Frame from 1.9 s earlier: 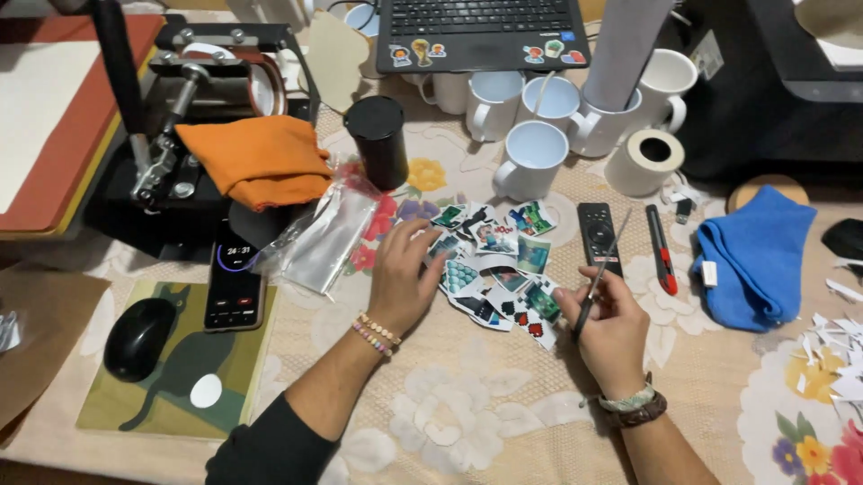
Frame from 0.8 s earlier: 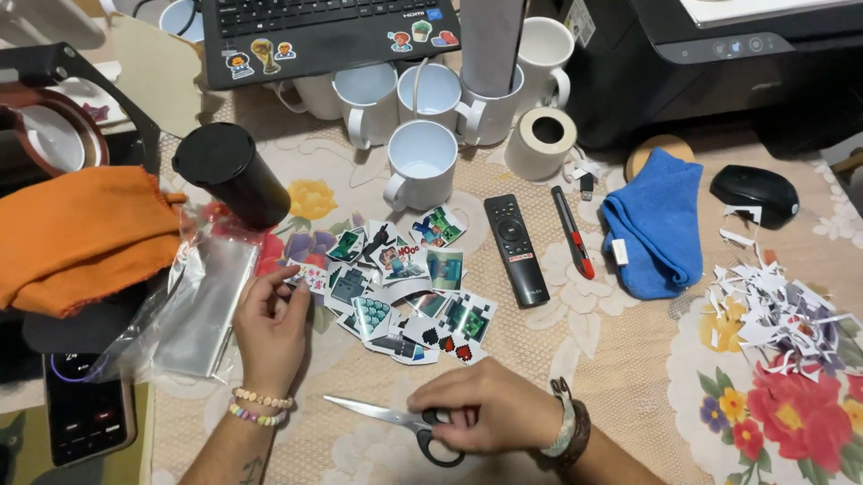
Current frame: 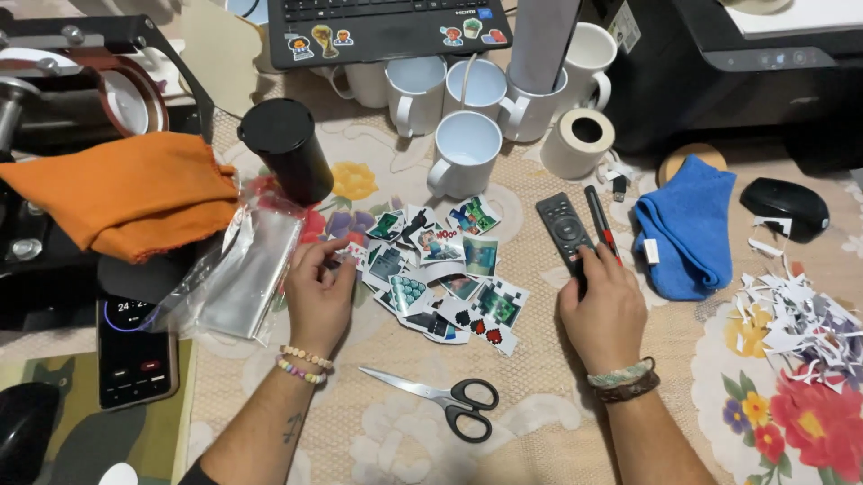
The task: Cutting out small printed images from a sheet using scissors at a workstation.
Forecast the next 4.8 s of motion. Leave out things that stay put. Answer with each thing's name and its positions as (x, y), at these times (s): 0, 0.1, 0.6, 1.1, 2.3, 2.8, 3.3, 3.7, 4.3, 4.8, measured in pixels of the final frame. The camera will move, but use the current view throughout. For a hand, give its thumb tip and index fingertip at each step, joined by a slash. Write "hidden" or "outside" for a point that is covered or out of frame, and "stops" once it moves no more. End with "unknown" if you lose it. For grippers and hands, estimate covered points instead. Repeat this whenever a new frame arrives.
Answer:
black-handled scissors: (442, 397) (442, 397) (442, 397) (442, 397) (455, 409) (471, 386) (543, 263) (580, 254) (534, 256) (499, 334)
pixel hearts sticker strip: (483, 329) (483, 329) (474, 337) (469, 334) (417, 337) (407, 280) (378, 301) (415, 301) (382, 350) (382, 344)
black remote control: (568, 237) (595, 238) (580, 251) stops
red and black utility knife: (600, 222) (638, 243) (601, 227) stops
left hand: (347, 256)/(348, 243) (350, 257)/(350, 241) (352, 257)/(351, 243) (382, 274)/(369, 233) (428, 312)/(429, 329) (419, 276)/(401, 279) (402, 292)/(410, 296) (340, 311)/(367, 245) (417, 312)/(414, 314) (406, 306)/(409, 300)
right hand: (573, 280)/(582, 246) (597, 285)/(610, 252) (499, 351)/(515, 353) (500, 328)/(497, 324) (472, 412)/(445, 377) (481, 419)/(464, 378) (466, 291)/(508, 290) (495, 280)/(533, 274) (452, 284)/(490, 280) (433, 365)/(456, 352)

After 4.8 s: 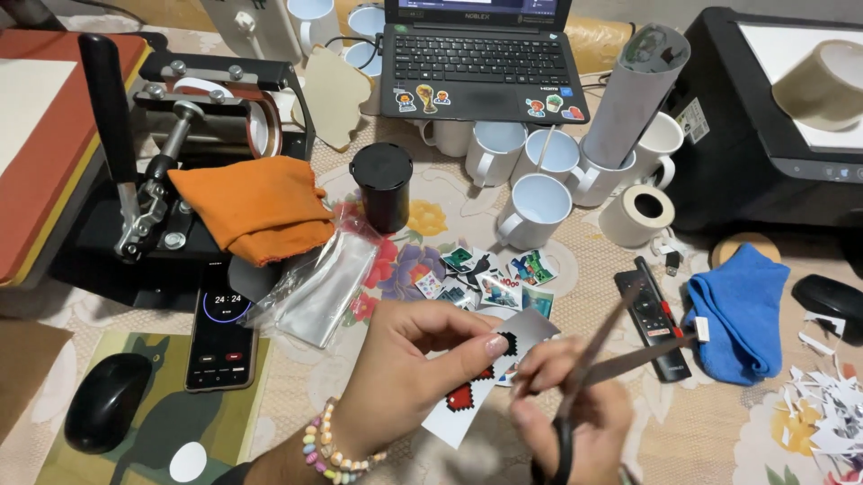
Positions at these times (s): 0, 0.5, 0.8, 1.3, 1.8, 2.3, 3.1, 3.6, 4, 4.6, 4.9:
black-handled scissors: (577, 383) (524, 395) (523, 393) (515, 381) (519, 386) (513, 377) stops
pixel hearts sticker strip: (485, 375) (495, 392) (496, 390) (486, 377) (488, 380) (484, 374) (484, 376) (482, 374) (476, 374) (469, 374) (470, 382)
left hand: (503, 345)/(502, 340) (511, 362)/(508, 370) (511, 360)/(508, 362) (500, 345)/(501, 347) (503, 350)/(505, 353) (498, 343)/(499, 352) (499, 346)/(497, 353) (499, 345)/(494, 356) (494, 344)/(490, 355) (486, 345)/(484, 344) (492, 354)/(488, 355)
right hand: (518, 400)/(534, 392) (479, 423)/(494, 426) (478, 412)/(495, 423) (468, 399)/(482, 362) (476, 411)/(496, 414) (472, 408)/(489, 404) stops

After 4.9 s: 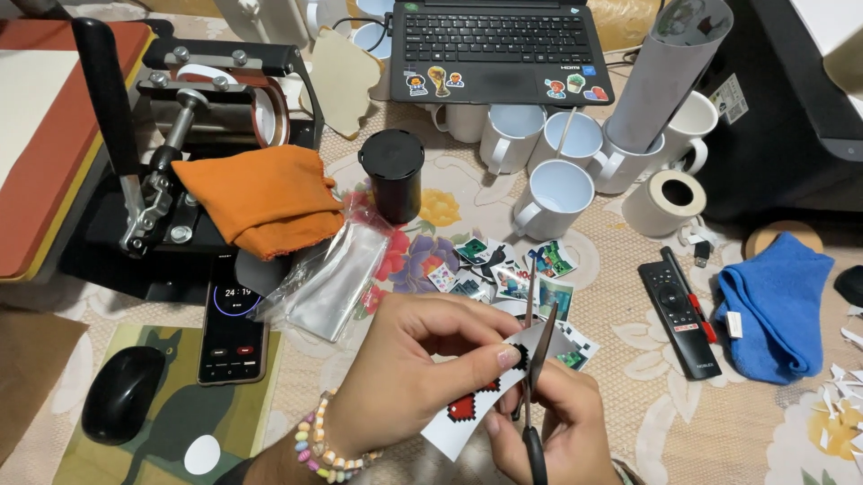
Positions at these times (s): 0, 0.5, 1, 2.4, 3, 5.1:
black-handled scissors: (529, 383) (535, 385) (543, 390) (576, 386) (481, 412) (461, 439)
pixel hearts sticker strip: (488, 387) (491, 392) (492, 396) (516, 350) (332, 291) (356, 309)
left hand: (512, 357)/(507, 358) (517, 362)/(512, 362) (518, 368)/(514, 368) (555, 407)/(551, 336) (368, 272)/(383, 243) (399, 294)/(412, 289)
right hand: (485, 410)/(508, 413) (487, 411)/(507, 417) (490, 417)/(514, 417) (520, 398)/(535, 411) (452, 455)/(460, 413) unknown

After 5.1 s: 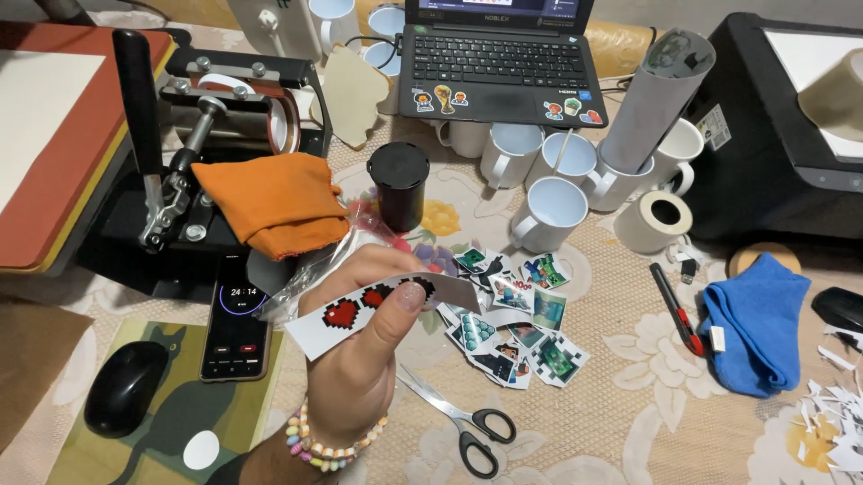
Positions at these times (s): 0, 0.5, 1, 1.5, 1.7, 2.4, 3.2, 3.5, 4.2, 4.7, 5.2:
black-handled scissors: (458, 418) (458, 418) (458, 418) (451, 415) (457, 419) (477, 464) (484, 400) (489, 403) (504, 395) (514, 403) (491, 427)
pixel hearts sticker strip: (375, 299) (412, 313) (458, 321) (460, 315) (457, 313) (446, 315) (469, 346) (473, 353) (474, 357) (483, 366) (478, 378)
black remote control: hidden (643, 285) (614, 312) stops
left hand: (415, 287)/(425, 284) (459, 311)/(472, 296) (497, 318)/(507, 316) (493, 313)/(503, 312) (498, 312)/(504, 312) (482, 309)/(490, 305) (510, 342)/(521, 345) (514, 347)/(525, 351) (515, 355)/(523, 363) (521, 370)/(530, 358) (521, 400)/(503, 400)

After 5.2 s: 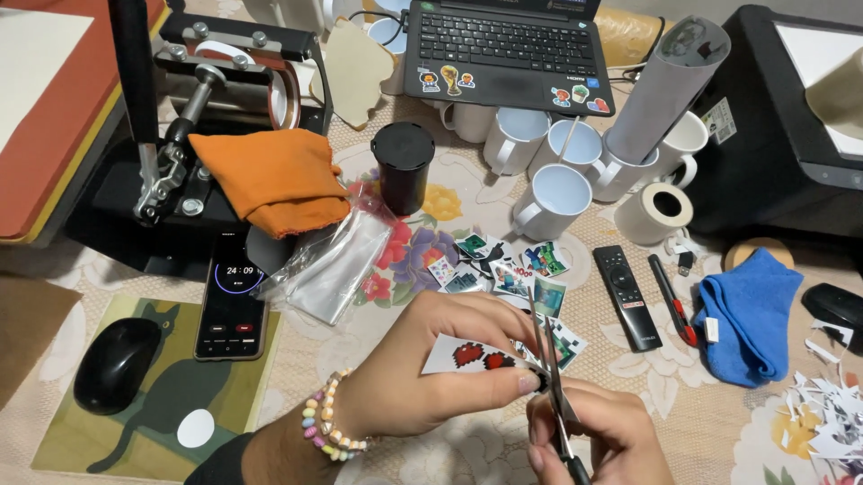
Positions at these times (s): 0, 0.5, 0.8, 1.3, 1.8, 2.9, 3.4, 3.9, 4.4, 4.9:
black-handled scissors: (557, 404) (558, 408) (567, 408) (577, 404) (574, 412) (557, 413) (556, 407) (557, 414) (558, 420) (555, 421)
pixel hearts sticker strip: (494, 361) (496, 366) (508, 364) (543, 343) (546, 349) (536, 345) (536, 346) (536, 350) (538, 361) (540, 369)
left hand: (538, 384)/(519, 384) (540, 389)/(549, 379) (549, 392)/(551, 373) (549, 362)/(540, 372) (551, 366)/(518, 382) (540, 361)/(507, 379) (539, 360)/(511, 378) (540, 365)/(499, 380) (543, 376)/(509, 394) (547, 384)/(525, 400)
right hand: (524, 434)/(546, 451) (521, 441)/(542, 454) (525, 442)/(552, 458) (531, 427)/(549, 436) (531, 435)/(552, 448) (516, 444)/(530, 443) (513, 437)/(531, 441) (510, 442)/(536, 453) (511, 449)/(539, 458) (515, 446)/(532, 413)

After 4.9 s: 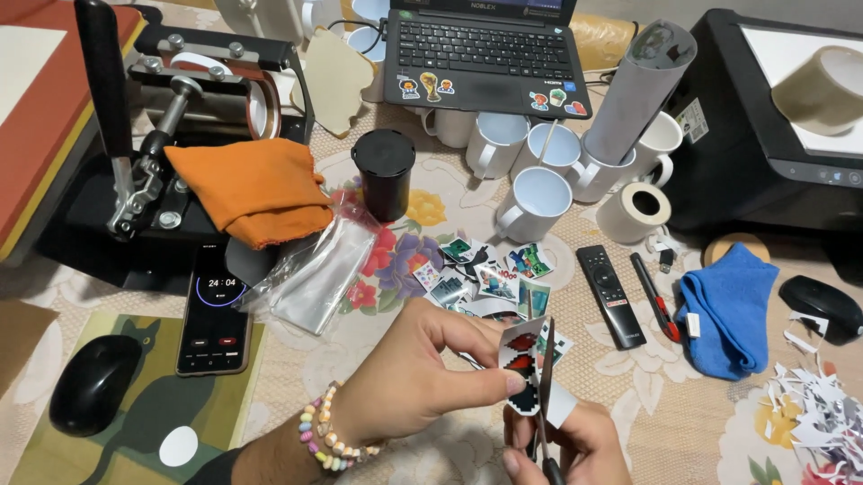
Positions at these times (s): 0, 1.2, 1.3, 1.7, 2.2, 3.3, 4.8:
black-handled scissors: (542, 418) (546, 410) (560, 409) (576, 383) (813, 373) (538, 361) (538, 371)
pixel hearts sticker strip: (522, 365) (528, 367) (524, 358) (488, 350) (473, 307) (511, 347) (513, 364)
white paper offcut: hidden (567, 414) (581, 415) (594, 386) (841, 374) hidden hidden
left hand: (528, 380)/(508, 396) (530, 386)/(501, 395) (528, 378)/(501, 382) (508, 346)/(517, 331) (482, 319)/(492, 312) (518, 317)/(502, 329) (520, 336)/(509, 341)
right hand: (504, 444)/(519, 410) (503, 433)/(520, 442) (513, 432)/(530, 441) (539, 404)/(553, 407) (779, 362)/(776, 370) (503, 378)/(518, 383) (498, 392)/(510, 385)

